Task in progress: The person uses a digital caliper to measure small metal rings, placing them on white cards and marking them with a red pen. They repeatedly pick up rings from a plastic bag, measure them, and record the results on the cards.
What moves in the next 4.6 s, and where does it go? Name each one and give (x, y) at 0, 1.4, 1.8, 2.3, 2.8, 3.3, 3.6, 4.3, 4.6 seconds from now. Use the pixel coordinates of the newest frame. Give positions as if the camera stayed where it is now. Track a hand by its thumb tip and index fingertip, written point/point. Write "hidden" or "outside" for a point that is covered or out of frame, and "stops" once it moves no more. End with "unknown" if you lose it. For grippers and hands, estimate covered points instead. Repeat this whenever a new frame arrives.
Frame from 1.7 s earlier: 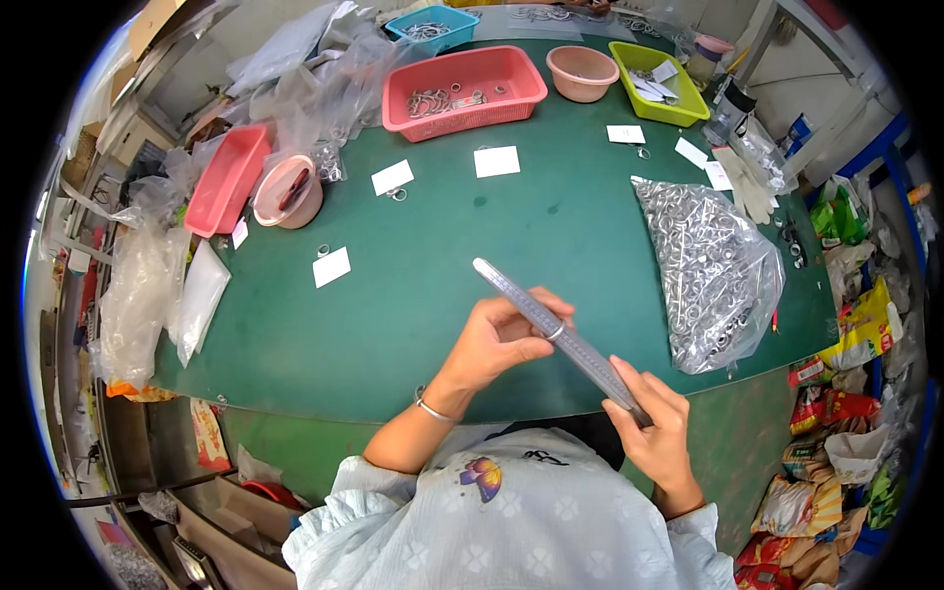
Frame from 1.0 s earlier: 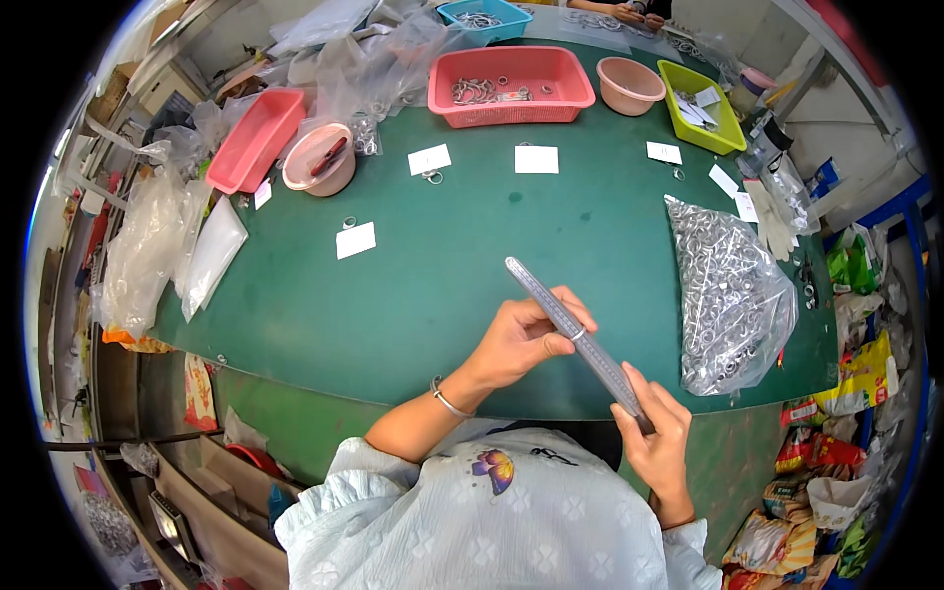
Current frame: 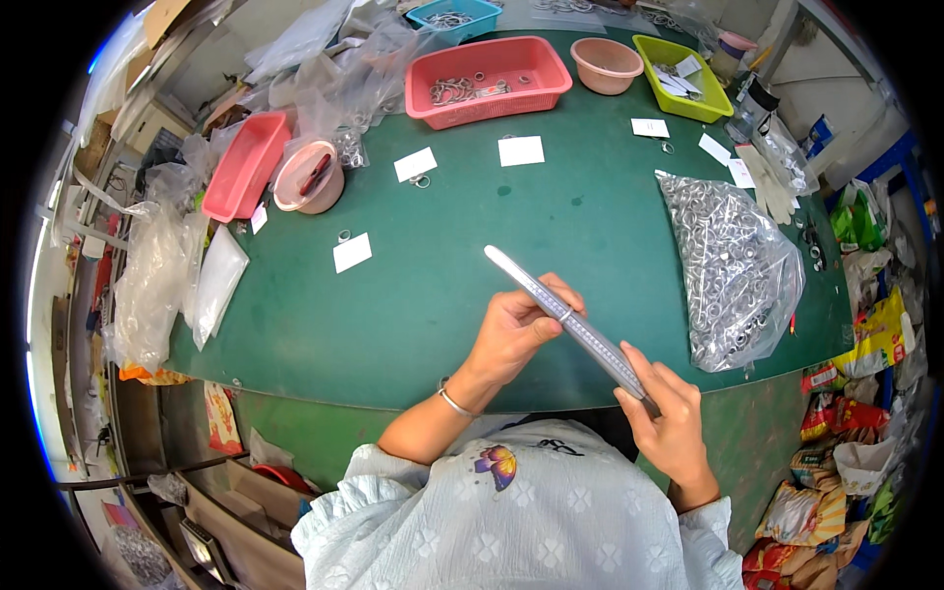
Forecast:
metal ring sizing stick: (575, 324) (599, 317) (604, 321) (607, 315) (605, 312) (599, 314) (596, 314) (594, 315) (605, 321)
silver ring: (566, 316) (481, 230) (481, 151) (490, 132) (524, 200) (510, 194) (511, 204) (496, 144) (497, 144)
left hand: (561, 326)/(577, 312) (489, 230)/(495, 224) (490, 154)/(483, 146) (482, 127)/(491, 126) (527, 221)/(524, 190) (486, 187)/(522, 194) (495, 197)/(527, 199) (493, 148)/(492, 144) (548, 145)/(550, 132)
right hand: (622, 390)/(626, 343) (624, 365)/(632, 346) (622, 365)/(632, 351) (621, 360)/(629, 346) (616, 362)/(621, 348) (609, 367)/(613, 354) (607, 366)/(612, 353) (606, 359)/(613, 346) (616, 367)/(621, 352)

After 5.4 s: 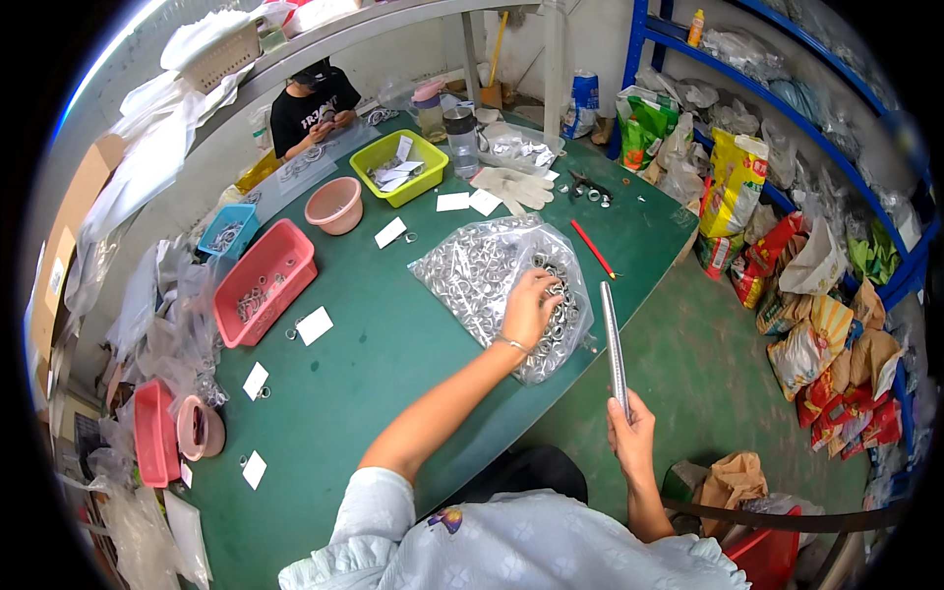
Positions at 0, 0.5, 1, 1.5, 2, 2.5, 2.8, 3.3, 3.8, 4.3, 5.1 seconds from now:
metal ring sizing stick: (615, 350) (501, 403) (426, 432) (409, 445) (406, 450) (404, 454) (403, 453) (415, 443) (405, 452) stops
silver ring: hidden (421, 367) (413, 432) (399, 446) (396, 451) (395, 454) (394, 452) (325, 434) (395, 452) stops
left hand: (559, 301)/(557, 284) (420, 377)/(425, 352) (410, 445)/(417, 419) (395, 467)/(408, 432) (390, 472)/(406, 438) (394, 473)/(402, 440) (394, 472)/(400, 438) (320, 446)/(337, 419) (396, 469)/(405, 444) (389, 475)/(403, 446) (384, 478)/(401, 447)
right hand: (610, 401)/(608, 389) (538, 443)/(535, 422) (482, 459)/(474, 429) (472, 469)/(463, 439) (468, 474)/(460, 443) (465, 475)/(455, 442) (465, 474)/(455, 441) (475, 464)/(465, 438) (466, 471)/(457, 443) (463, 476)/(455, 446) (459, 478)/(451, 448)

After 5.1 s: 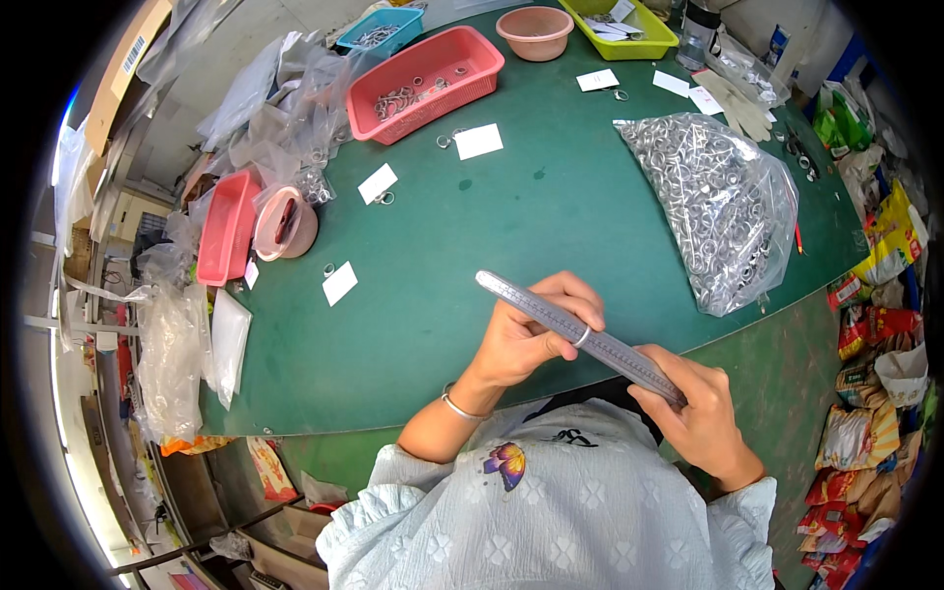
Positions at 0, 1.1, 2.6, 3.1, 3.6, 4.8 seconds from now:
metal ring sizing stick: (584, 336) (585, 327) (572, 322) (568, 319) (565, 319) (607, 242)
silver ring: (583, 336) (504, 284) (568, 322) (564, 319) (561, 317) (460, 240)
left hand: (571, 364)/(596, 328) (497, 311)/(525, 269) (562, 345)/(580, 312) (558, 337)/(574, 308) (557, 340)/(569, 306) (473, 246)/(466, 229)
right hand: (634, 389)/(643, 351) (634, 378)/(638, 349) (624, 378)/(631, 341) (619, 373)/(625, 338) (620, 372)/(629, 332) (636, 277)/(649, 265)

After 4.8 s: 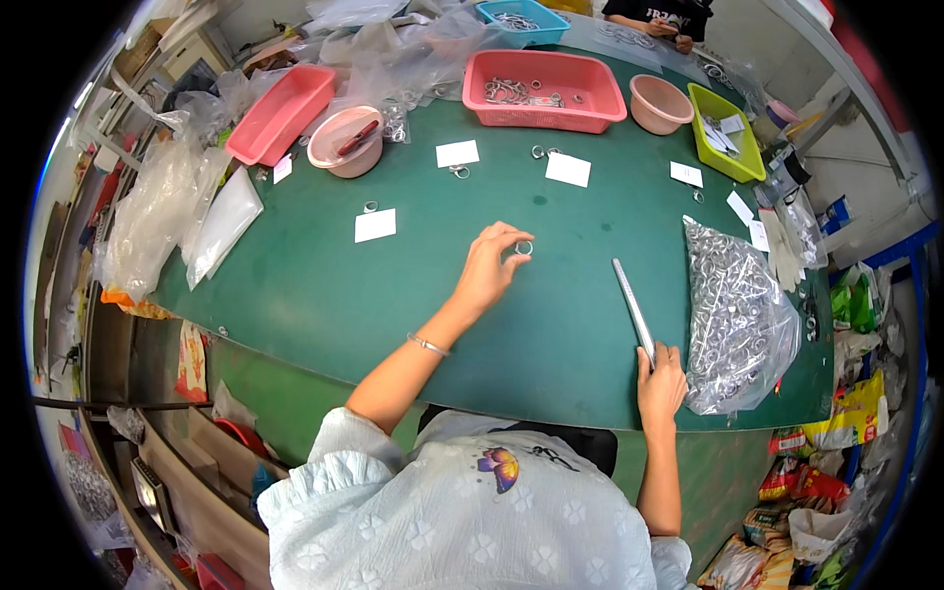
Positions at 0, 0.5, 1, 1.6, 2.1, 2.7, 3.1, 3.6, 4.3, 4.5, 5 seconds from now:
red pencil: (777, 386) (777, 386) (777, 386) (780, 350) (819, 312) (793, 415) (785, 422) (619, 361) (565, 348) (558, 349) (568, 344)
silver ring: (524, 248) (499, 224) (493, 212) (505, 205) stops
white paper card: (739, 206) (739, 206) (739, 206) (739, 206) (739, 206) (746, 223) (675, 252) (512, 334) stops
left hand: (528, 259)/(530, 240) (504, 235)/(503, 215) (499, 222)/(495, 209) (564, 215)/(566, 195) (704, 212)/(715, 199) (736, 220)/(739, 214) (670, 267)/(665, 239) (508, 343)/(493, 300) (492, 367)/(498, 350) stops
right hand: (644, 352)/(657, 347) (645, 350)/(661, 339) (671, 375)/(680, 361) (775, 356)/(787, 361) (812, 330)/(818, 325) (782, 414)/(786, 412) (833, 460)/(818, 436) (600, 325)/(581, 329) (519, 329)/(527, 336) (513, 329)/(523, 339) (520, 333)/(534, 350)

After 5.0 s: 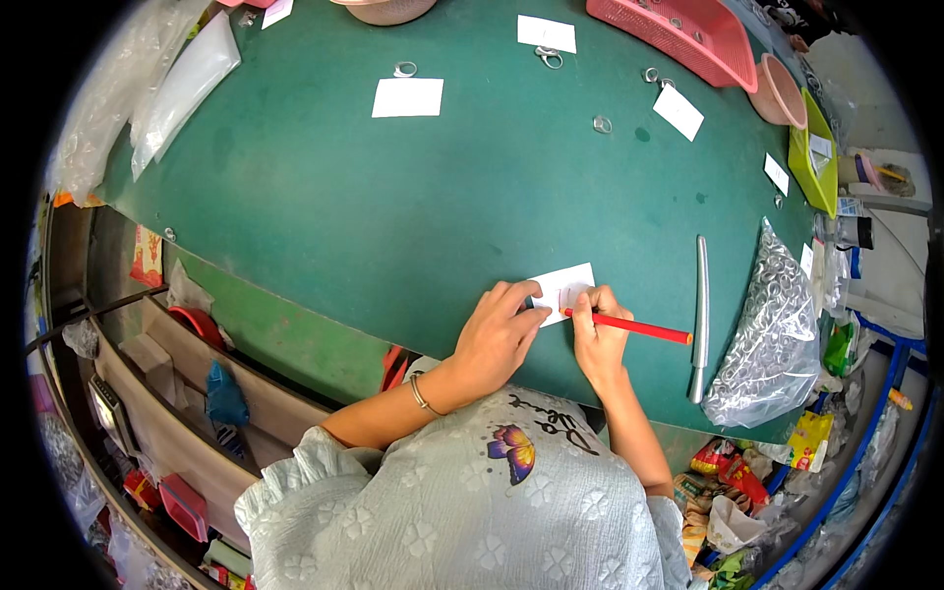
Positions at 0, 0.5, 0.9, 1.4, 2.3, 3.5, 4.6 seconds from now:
red pencil: (630, 324) (623, 328) (620, 327) (630, 323) (585, 327) (589, 293) (627, 257)
silver ring: (602, 124) (602, 124) (602, 124) (602, 124) (597, 128) (578, 267) (593, 215)
white paper card: (563, 291) (563, 290) (562, 290) (562, 291) (555, 292) (577, 256) (586, 232)
right hand: (577, 292)/(586, 316) (574, 286)/(581, 300) (569, 288)/(577, 303) (586, 283)/(587, 298) (557, 317)/(577, 278) (578, 272)/(603, 247) (599, 220)/(614, 208)

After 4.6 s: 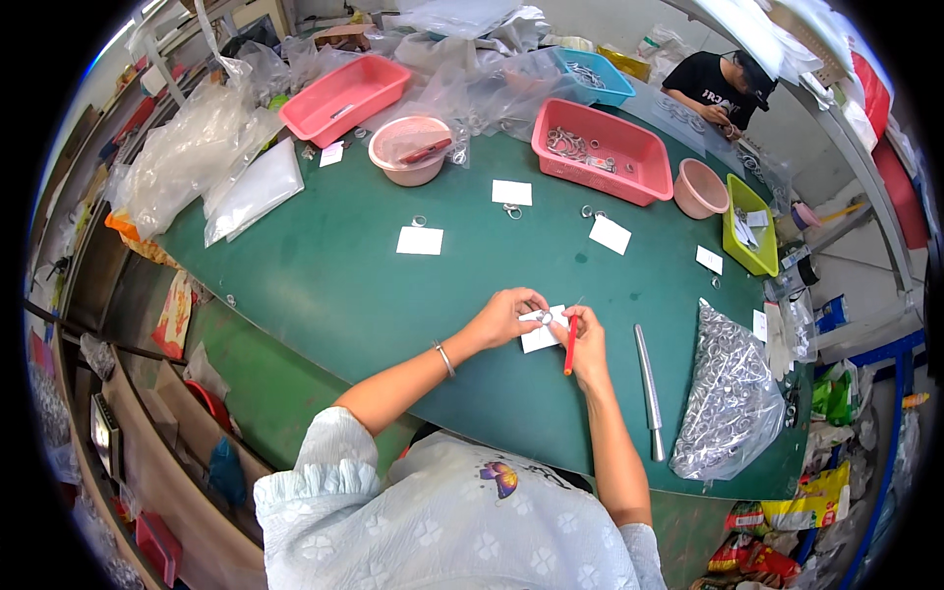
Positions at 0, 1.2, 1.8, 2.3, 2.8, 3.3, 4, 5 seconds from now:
red pencil: (571, 342) (608, 244) (624, 249) (632, 246) (644, 246) (587, 244) (567, 254) (506, 231)
silver ring: (586, 211) (586, 211) (602, 221) (621, 228) (616, 220) stops
silver ring: (544, 317) hidden hidden hidden hidden (571, 216) (570, 199) (570, 199)
white paper card: (609, 235) (605, 234) (626, 240) (635, 245) (639, 240) stops
white paper card: (543, 332) (560, 225) (540, 220) (540, 220) (540, 220) (563, 225) (560, 220) (563, 209)
white paper card: (512, 192) (512, 192) (512, 192) (512, 192) (512, 192) (512, 192) (520, 195) (484, 190)
left hand: (540, 327)/(544, 311) (545, 216)/(554, 209) (595, 231)/(602, 211) (616, 239)/(624, 220) (592, 232)/(600, 207) (555, 231)/(560, 211) (505, 203)/(518, 188) (457, 238)/(461, 226)
right hand: (552, 323)/(564, 313) (612, 242)/(622, 226) (638, 245)/(639, 234) (647, 245)/(646, 236) (651, 236)/(651, 228) (576, 234)/(579, 221) (566, 237)/(574, 227) (508, 217)/(506, 207)

